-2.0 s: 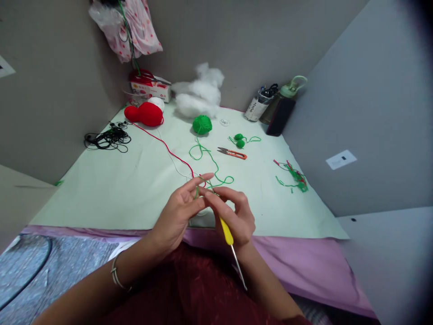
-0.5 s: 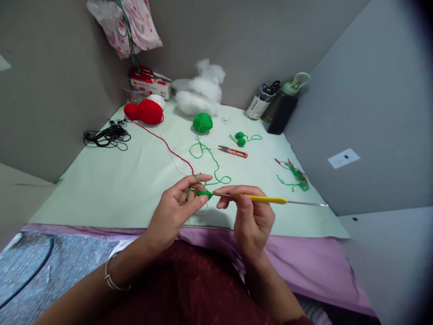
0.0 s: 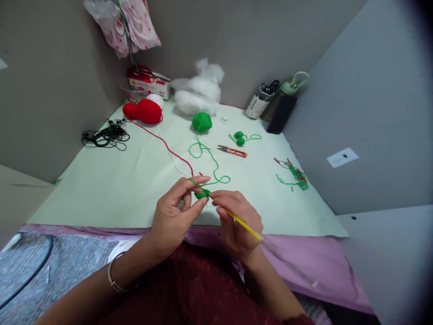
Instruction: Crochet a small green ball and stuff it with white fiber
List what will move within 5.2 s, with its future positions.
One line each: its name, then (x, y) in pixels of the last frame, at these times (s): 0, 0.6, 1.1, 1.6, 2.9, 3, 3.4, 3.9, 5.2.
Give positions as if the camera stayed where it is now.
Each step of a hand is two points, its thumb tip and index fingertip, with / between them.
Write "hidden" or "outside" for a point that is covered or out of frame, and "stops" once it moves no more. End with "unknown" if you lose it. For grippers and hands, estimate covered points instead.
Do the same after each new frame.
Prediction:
yellow-handled crochet hook: (249, 229) (249, 201) (246, 197) (257, 194) (253, 193) (252, 188) (258, 201) (254, 195) (257, 203)
small green crochet piece: (202, 194) (206, 195) (209, 195) (204, 194) (211, 196) (210, 195) (203, 194) (208, 198) (203, 195)
right hand: (217, 207)/(207, 201) (222, 195)/(212, 193) (227, 190)/(218, 190) (232, 192)/(220, 191) (229, 187)/(220, 187) (233, 185)/(223, 187) (228, 197)/(216, 194) (231, 191)/(221, 191) (228, 199)/(217, 193)

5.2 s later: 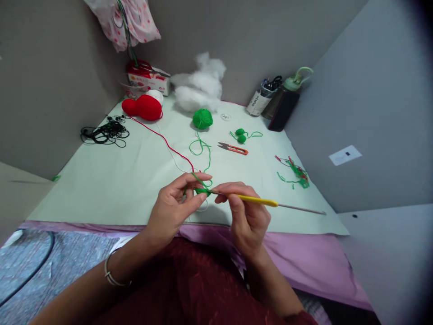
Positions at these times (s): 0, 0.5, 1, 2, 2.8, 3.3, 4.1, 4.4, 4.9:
yellow-handled crochet hook: (259, 200) (258, 191) (252, 191) (248, 191) (221, 231) (254, 194) (264, 192) (253, 186) (261, 194)
small green crochet piece: (204, 192) (208, 194) (211, 195) (211, 194) (205, 190) (212, 196) (205, 189) (211, 193) (204, 191)
left hand: (209, 193)/(210, 179) (210, 189)/(212, 169) (212, 192)/(214, 172) (214, 193)/(214, 172) (212, 191)/(211, 172) (218, 196)/(219, 176) (209, 187)/(215, 176) (214, 192)/(217, 175) (210, 191)/(211, 174)
right hand: (229, 196)/(218, 190) (236, 188)/(224, 188) (232, 186)/(221, 186) (227, 186)/(218, 185) (213, 203)/(203, 196) (226, 190)/(217, 189) (236, 186)/(225, 185) (232, 183)/(222, 184) (234, 190)/(222, 189)

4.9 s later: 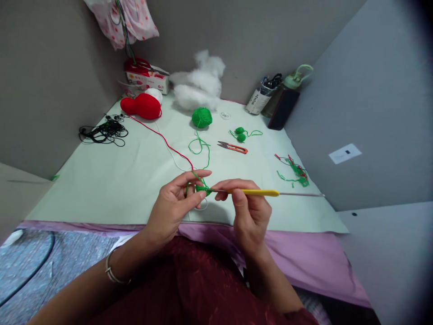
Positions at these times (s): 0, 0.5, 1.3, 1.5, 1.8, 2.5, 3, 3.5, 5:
yellow-handled crochet hook: (260, 192) (255, 211) (248, 191) (254, 184) (260, 192) (249, 196) (245, 191) (258, 191) (253, 181)
right hand: (234, 189)/(222, 188) (226, 196)/(217, 190) (229, 185)/(220, 185) (234, 182)/(223, 184) (233, 190)/(222, 188) (221, 190)/(212, 186) (227, 186)/(219, 185) (232, 188)/(221, 187) (236, 180)/(225, 182)

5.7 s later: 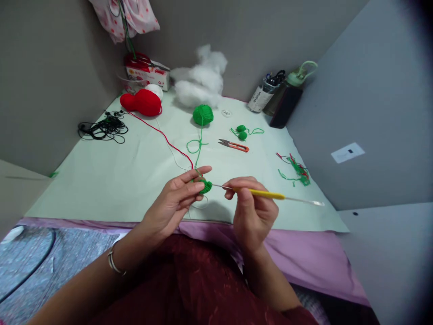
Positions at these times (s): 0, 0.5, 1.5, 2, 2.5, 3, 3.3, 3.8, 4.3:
yellow-handled crochet hook: (265, 194) (255, 203) (234, 226) (255, 191) (249, 188) (258, 181) (250, 217) (231, 228) (254, 193)
small green crochet piece: (205, 187) (209, 188) (206, 191) (210, 190) (212, 191) (208, 191) (204, 189) (206, 188) (212, 193)
right hand: (236, 188)/(225, 186) (227, 190)/(219, 185) (215, 201)/(207, 193) (225, 188)/(216, 185) (230, 182)/(222, 182) (240, 181)/(227, 184) (224, 201)/(213, 198) (213, 200)/(204, 194) (230, 187)/(221, 186)

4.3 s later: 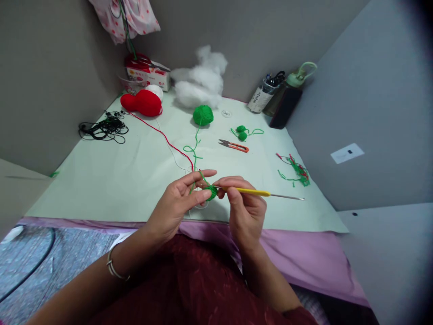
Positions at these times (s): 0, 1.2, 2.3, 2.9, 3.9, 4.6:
yellow-handled crochet hook: (252, 192) (257, 182) (264, 189) (260, 196) (258, 205) (268, 197)
left hand: (214, 190)/(215, 171) (214, 189)/(215, 175) (214, 189)/(210, 185) (218, 190)/(212, 188) (220, 195)/(221, 179) (218, 193)/(212, 188)
right hand: (229, 186)/(219, 185) (236, 181)/(224, 183) (241, 185)/(231, 186) (234, 189)/(224, 188) (229, 191)/(223, 188) (238, 190)/(232, 191)

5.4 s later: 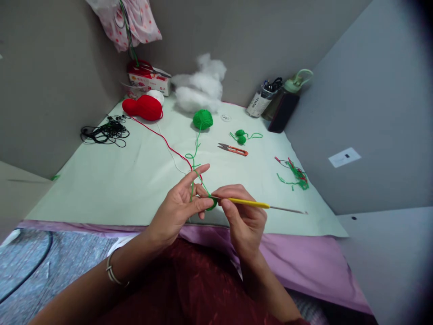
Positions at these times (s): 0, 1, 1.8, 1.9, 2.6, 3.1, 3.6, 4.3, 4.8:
yellow-handled crochet hook: (250, 203) (258, 196) (253, 194) (251, 200) (252, 199) (249, 192) (252, 185) (236, 227) (253, 197)
small green crochet piece: (212, 202) (206, 194) (209, 194) (207, 193) (210, 196) (211, 194) (209, 193) (203, 195) (211, 196)
left hand: (219, 200)/(210, 166) (209, 193)/(211, 175) (214, 193)/(213, 172) (216, 194)/(212, 168) (215, 192)/(214, 174) (216, 190)/(212, 167) (213, 191)/(213, 172) (211, 195)/(211, 174) (216, 194)/(216, 174)
right hand: (222, 199)/(217, 196) (231, 192)/(222, 191) (225, 190)/(219, 189) (225, 193)/(220, 192) (223, 193)/(215, 190) (228, 189)/(220, 188) (236, 183)/(228, 186) (215, 205)/(205, 199) (228, 190)/(220, 189)

